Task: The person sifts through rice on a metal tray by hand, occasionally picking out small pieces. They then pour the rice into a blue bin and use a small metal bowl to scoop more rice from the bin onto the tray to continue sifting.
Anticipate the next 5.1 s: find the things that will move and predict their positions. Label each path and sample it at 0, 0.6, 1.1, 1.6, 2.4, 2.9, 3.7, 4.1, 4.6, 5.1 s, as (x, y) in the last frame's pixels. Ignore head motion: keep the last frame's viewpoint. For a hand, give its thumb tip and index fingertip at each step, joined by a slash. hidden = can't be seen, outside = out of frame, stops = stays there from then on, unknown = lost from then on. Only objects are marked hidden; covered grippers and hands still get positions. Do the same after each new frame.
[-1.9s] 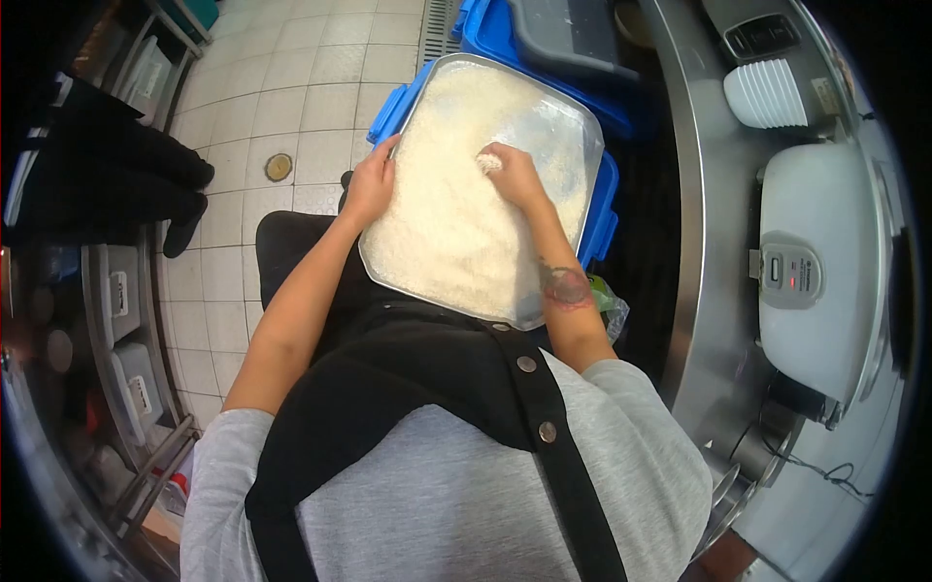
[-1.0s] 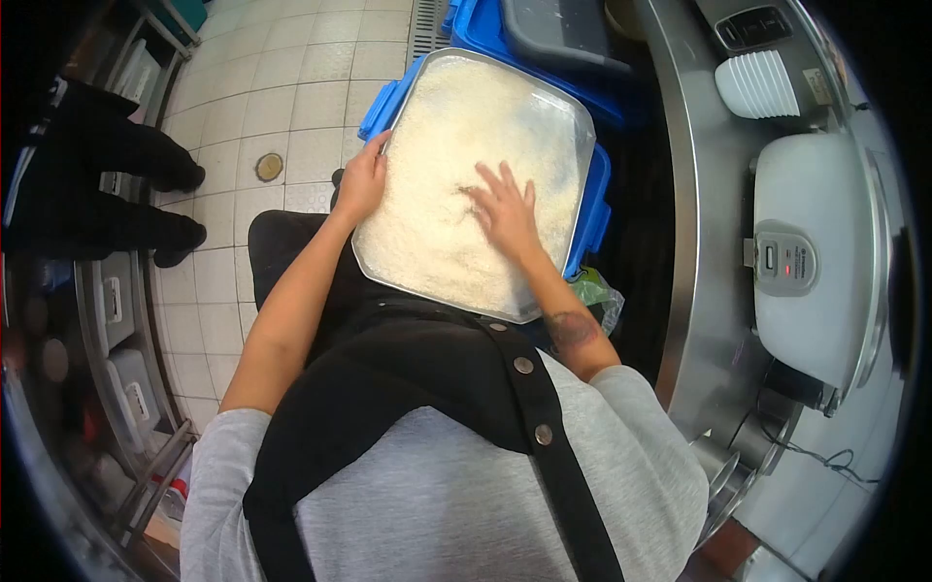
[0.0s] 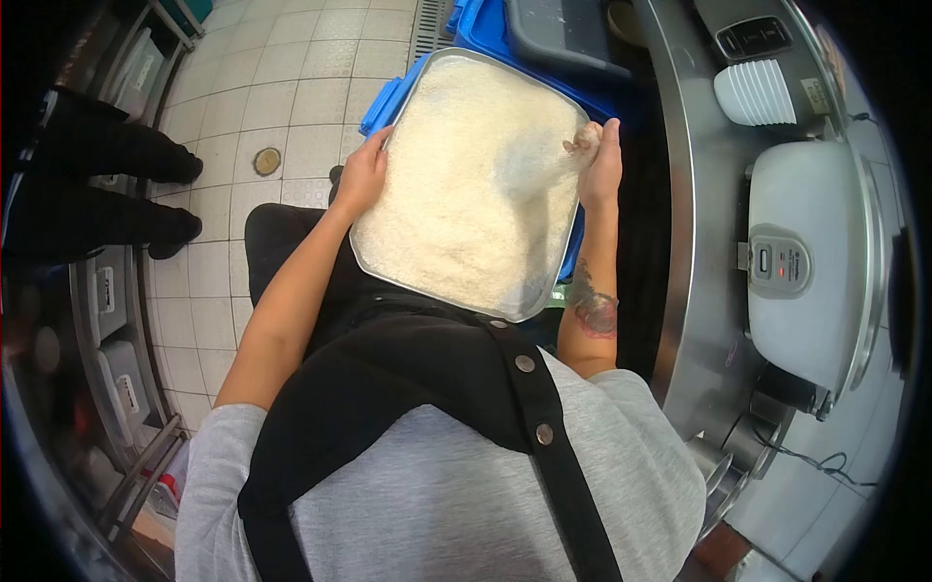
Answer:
right hand: (614, 120)/(576, 137) (430, 162)/(423, 143) (512, 182)/(512, 168) (533, 140)/(541, 118) (490, 164)/(493, 144) (539, 160)/(527, 133) (479, 164)/(481, 142) (490, 223)/(475, 204) (525, 215)/(549, 191) (481, 219)/(494, 188)

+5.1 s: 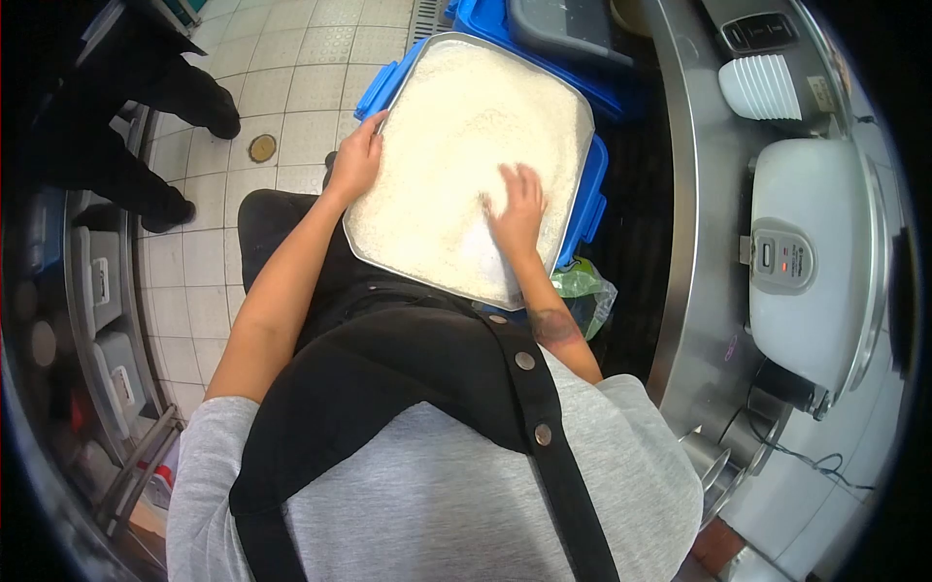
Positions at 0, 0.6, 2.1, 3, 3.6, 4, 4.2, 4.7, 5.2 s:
left hand: (378, 137)/(385, 113) (379, 137)/(385, 114) (378, 138)/(384, 114) (375, 125)/(384, 114) (379, 131)/(383, 114) (381, 141)/(383, 111) (393, 153)/(386, 108) (390, 137)/(389, 115) (379, 137)/(388, 115)
right hand: (478, 205)/(491, 173) (521, 187)/(518, 164) (472, 202)/(472, 182) (394, 149)/(413, 112) (467, 138)/(468, 120) (486, 169)/(474, 145) (507, 139)/(498, 109) (384, 249)/(372, 236) (459, 169)/(464, 159)

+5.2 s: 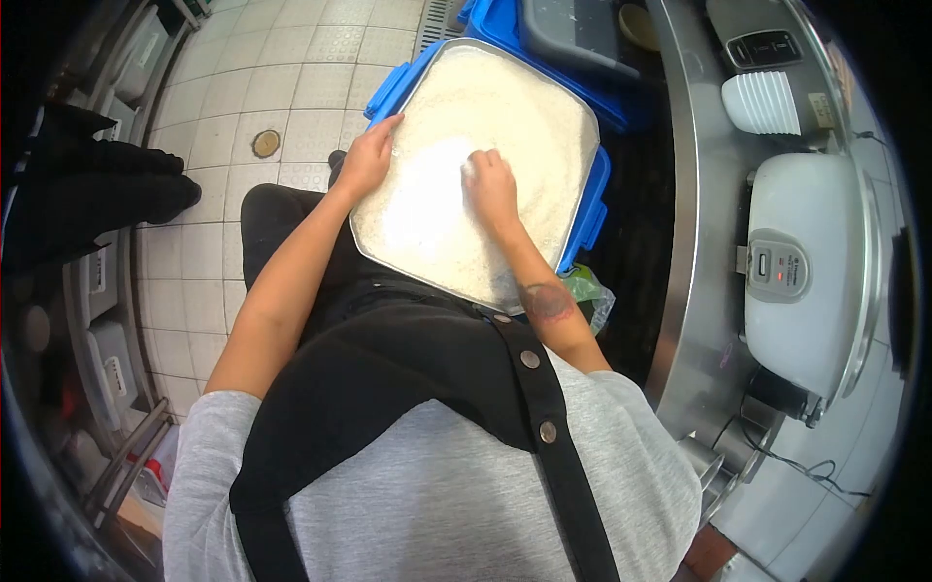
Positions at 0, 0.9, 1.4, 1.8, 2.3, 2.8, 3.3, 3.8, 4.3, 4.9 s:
right hand: (467, 172)/(472, 162) (453, 267)/(443, 245) (444, 196)/(443, 175) (520, 208)/(511, 176) (479, 233)/(495, 207) (518, 184)/(537, 168) (531, 166)/(535, 148) (475, 196)/(467, 179) (532, 136)/(525, 120) (471, 186)/(456, 170)

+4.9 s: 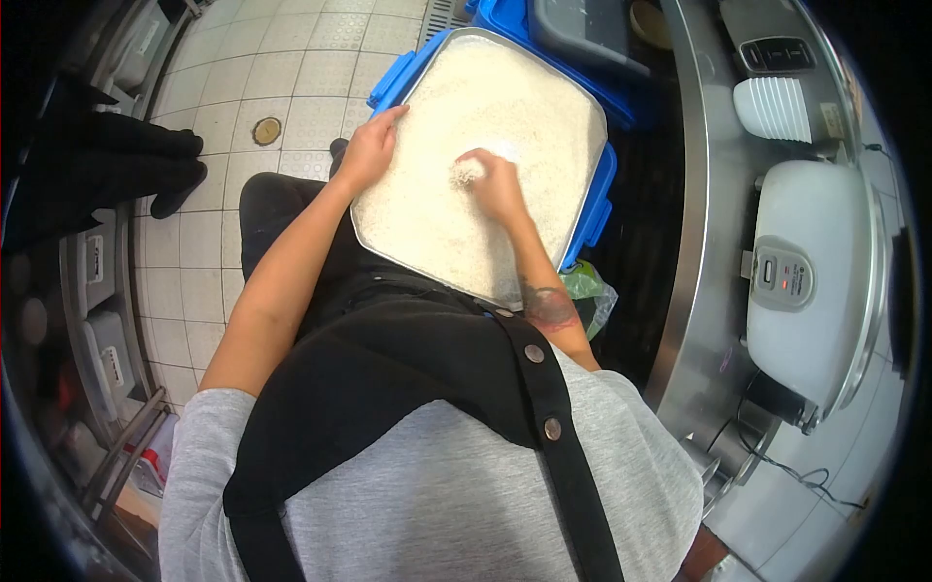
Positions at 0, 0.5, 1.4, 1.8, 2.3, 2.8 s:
right hand: (476, 179)/(462, 162) (565, 122)/(546, 105) (495, 192)/(498, 182) (562, 127)/(562, 110) (460, 180)/(468, 159) (547, 153)/(542, 129)

